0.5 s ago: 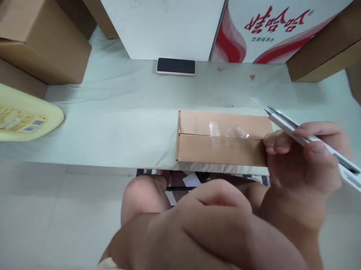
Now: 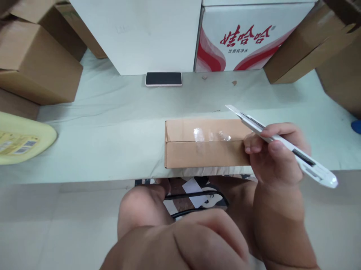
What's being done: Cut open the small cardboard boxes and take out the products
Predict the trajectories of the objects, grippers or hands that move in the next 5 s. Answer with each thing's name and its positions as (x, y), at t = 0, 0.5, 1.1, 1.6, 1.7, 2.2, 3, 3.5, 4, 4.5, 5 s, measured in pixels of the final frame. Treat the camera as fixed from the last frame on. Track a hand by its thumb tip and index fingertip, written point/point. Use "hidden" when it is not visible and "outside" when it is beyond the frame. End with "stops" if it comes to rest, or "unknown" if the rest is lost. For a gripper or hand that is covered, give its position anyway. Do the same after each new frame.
small brown cardboard box taped in the middle: (208, 143) (208, 143) (211, 145) (209, 145) (208, 144) (209, 143) (216, 142) (215, 142) (215, 142) (219, 142) (218, 140)
white utility knife: (287, 149) (278, 150) (266, 174) (272, 170) (271, 169) (272, 164) (311, 163) (284, 159) (287, 160) (308, 154) (272, 135)
right hand: (268, 141)/(261, 136) (264, 146)/(261, 127) (227, 165)/(220, 161) (238, 158)/(231, 155) (243, 160)/(235, 156) (249, 154)/(241, 152) (287, 154)/(275, 153) (266, 151)/(259, 153) (272, 154)/(265, 155) (303, 150)/(284, 149) (267, 128)/(268, 121)

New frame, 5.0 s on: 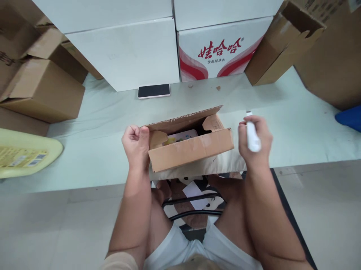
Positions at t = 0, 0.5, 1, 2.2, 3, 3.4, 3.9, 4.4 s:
small brown cardboard box taped in the middle: (190, 143) (192, 143) (195, 153) (203, 149) (203, 145) (175, 127) (85, 125) (106, 124)
white utility knife: (252, 133) (224, 132) stops
pink product box: (183, 137) (183, 137) (183, 137) (187, 147) (183, 138) (267, 45) (194, 131) (187, 134)
left hand: (146, 126)/(142, 138) (164, 139)/(163, 136) (164, 157)/(167, 156) (151, 152)/(156, 159) (143, 156)/(155, 151) (111, 150)/(128, 148) (22, 149)/(40, 153) (183, 154)/(174, 126)
right hand: (240, 128)/(242, 122) (236, 128)/(228, 128) (242, 155)/(211, 164) (197, 160)/(203, 163) (181, 147)/(193, 148) (269, 42)/(250, 48) (195, 137)/(206, 125) (184, 153)/(195, 120)

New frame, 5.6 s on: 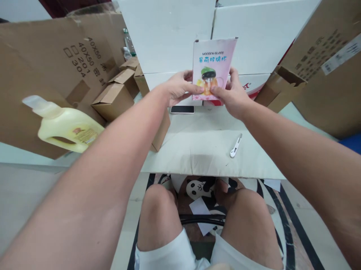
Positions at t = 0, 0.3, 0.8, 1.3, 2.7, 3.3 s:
small brown cardboard box taped in the middle: (160, 129) (160, 129) (160, 129) (160, 129) (146, 121) (287, 115)
pink product box: (213, 70) (263, 113) (280, 118) (269, 106) (241, 98) (241, 98)
left hand: (205, 92)/(206, 76) (207, 124)/(205, 123) (215, 147)/(204, 148) (218, 157)/(210, 157) (200, 152)/(204, 148) (204, 160)/(200, 165)
right hand: (209, 88)/(219, 68) (267, 118)/(268, 116) (288, 117)/(291, 120) (278, 104)/(279, 110) (134, 135)/(133, 135) (306, 131)/(315, 131)

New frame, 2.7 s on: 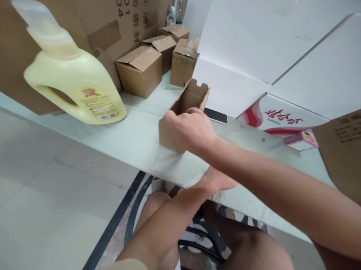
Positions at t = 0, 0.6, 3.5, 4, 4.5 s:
small brown cardboard box taped in the middle: (185, 114) (345, 176) hidden hidden hidden
small brown cardboard box taped near one end: (139, 70) (139, 70) (141, 70) (170, 96) (239, 153)
left hand: (236, 179)/(237, 172) (234, 187)/(230, 193) unknown
right hand: (172, 128)/(170, 127) outside (125, 82)/(126, 68) (184, 113)/(179, 95) (262, 170)/(264, 156)

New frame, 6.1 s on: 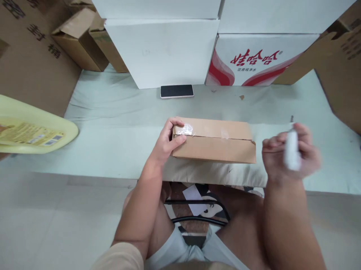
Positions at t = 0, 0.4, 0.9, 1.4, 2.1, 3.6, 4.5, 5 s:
white utility knife: (292, 147) (283, 161) (273, 165) (277, 163) (291, 160) hidden (252, 146) (252, 146)
small brown cardboard box taped near one end: (214, 140) (217, 143) (218, 143) (219, 143) (221, 143) (233, 148) (225, 147) (162, 136)
yellow snack box: hidden hidden hidden hidden hidden (212, 152) (243, 99) (254, 113)
left hand: (186, 138)/(181, 127) (191, 143)/(187, 130) (194, 142)/(190, 131) (195, 143)/(189, 132) (198, 142)/(191, 130) (167, 132)/(171, 144) (243, 136)/(236, 91) unknown
right hand: (289, 141)/(289, 128) (273, 152)/(253, 146) (232, 150)/(228, 153) (237, 148)/(234, 154) (244, 143)/(242, 153) (291, 173)/(257, 164) (256, 148)/(243, 141) (200, 149)/(183, 143)

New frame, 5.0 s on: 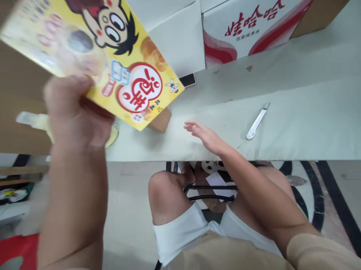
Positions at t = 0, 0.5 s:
yellow snack box: (223, 79) (244, 85)
right hand: (190, 124)/(183, 125) (257, 107)/(258, 89)

